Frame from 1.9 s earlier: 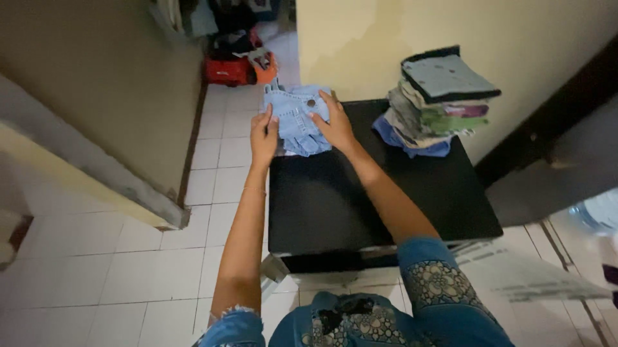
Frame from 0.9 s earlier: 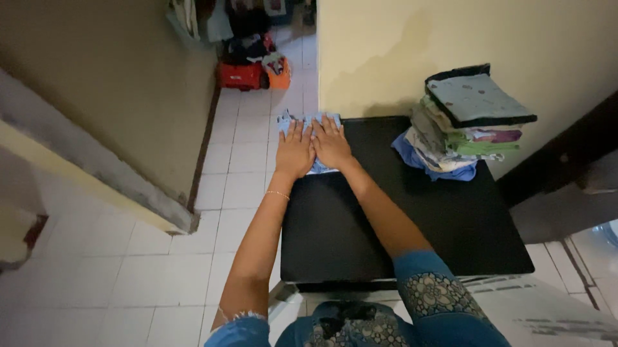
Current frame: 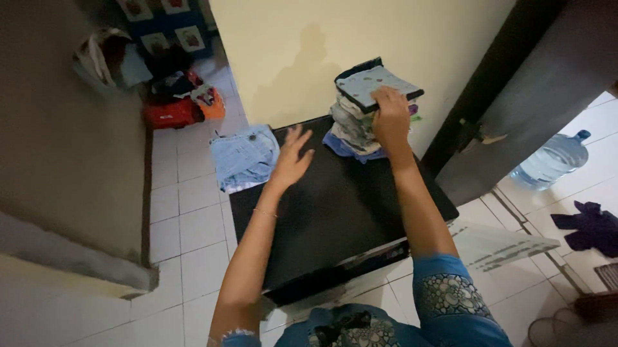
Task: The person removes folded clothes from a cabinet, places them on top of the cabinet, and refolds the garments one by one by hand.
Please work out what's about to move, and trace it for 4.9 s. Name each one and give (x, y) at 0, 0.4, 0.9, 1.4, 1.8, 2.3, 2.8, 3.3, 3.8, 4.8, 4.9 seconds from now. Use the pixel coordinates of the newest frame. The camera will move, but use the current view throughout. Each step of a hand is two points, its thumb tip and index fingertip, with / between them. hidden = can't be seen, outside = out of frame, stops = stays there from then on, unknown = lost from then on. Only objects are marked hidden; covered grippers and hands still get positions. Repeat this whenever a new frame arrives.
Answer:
light blue patterned baby shirt: (375, 86) (371, 86) (335, 154) (306, 207) (297, 217) (304, 216) (314, 216) (321, 221) stops
left hand: (312, 153)/(309, 131) (341, 144)/(352, 137) (288, 154)/(327, 138) (273, 201)/(295, 182) (276, 208)/(292, 192) (298, 210)/(298, 194) (259, 225)/(259, 207) (276, 231)/(264, 200) (304, 226)/(287, 204) stops
right hand: (380, 108)/(373, 95) (372, 99)/(373, 94) (372, 139)/(367, 132) (315, 218)/(310, 188) (302, 212)/(296, 196) (310, 209)/(305, 206) (372, 178)/(361, 182) (373, 186)/(377, 167) (319, 217)/(328, 188) (332, 224)/(338, 194) (344, 217)/(350, 189)

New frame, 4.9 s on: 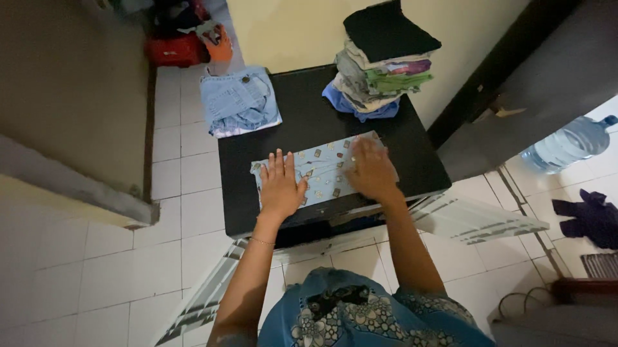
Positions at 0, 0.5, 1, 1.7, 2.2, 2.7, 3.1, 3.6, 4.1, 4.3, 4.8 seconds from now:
light blue patterned baby shirt: (323, 172) (323, 172) (323, 172) (314, 173) (307, 165) (306, 162) (306, 162) (306, 162) (306, 162) (306, 162) (305, 156)
left hand: (305, 179)/(287, 154) (301, 186)/(281, 158) (285, 182)/(282, 164) (261, 150)/(257, 133) (241, 125)/(231, 107) (295, 181)/(269, 158) (296, 183)/(270, 160) (294, 183)/(268, 159) (291, 178)/(269, 157) (277, 174)/(269, 157) (275, 195)/(268, 180)
right hand: (345, 170)/(355, 142) (363, 158)/(366, 144) (362, 156)/(364, 155) (351, 140)/(354, 134) (353, 112)/(355, 98) (311, 170)/(317, 142) (298, 168)/(302, 140) (326, 148)/(344, 121) (326, 174)/(335, 144) (348, 165)/(345, 146) (353, 171)/(353, 162)

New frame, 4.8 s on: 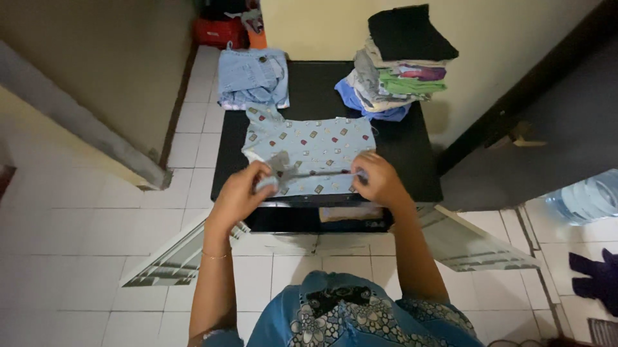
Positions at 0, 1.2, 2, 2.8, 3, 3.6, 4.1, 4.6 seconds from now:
light blue patterned baby shirt: (311, 156) (319, 153) (319, 153) (319, 153) (317, 148) (321, 144) (320, 136) (319, 137)
left hand: (271, 190)/(267, 173) (302, 160)/(283, 135) (295, 138)/(275, 117) (291, 172)/(285, 151) (280, 194)/(274, 184) (285, 195)/(285, 195) (261, 158)/(264, 158) (257, 148)/(261, 145)
right hand: (355, 181)/(357, 173) (343, 154)/(368, 129) (315, 140)/(327, 113) (329, 181)/(336, 151) (339, 189)/(332, 157) (339, 182)/(333, 150) (360, 169)/(360, 152) (372, 148)/(383, 137)

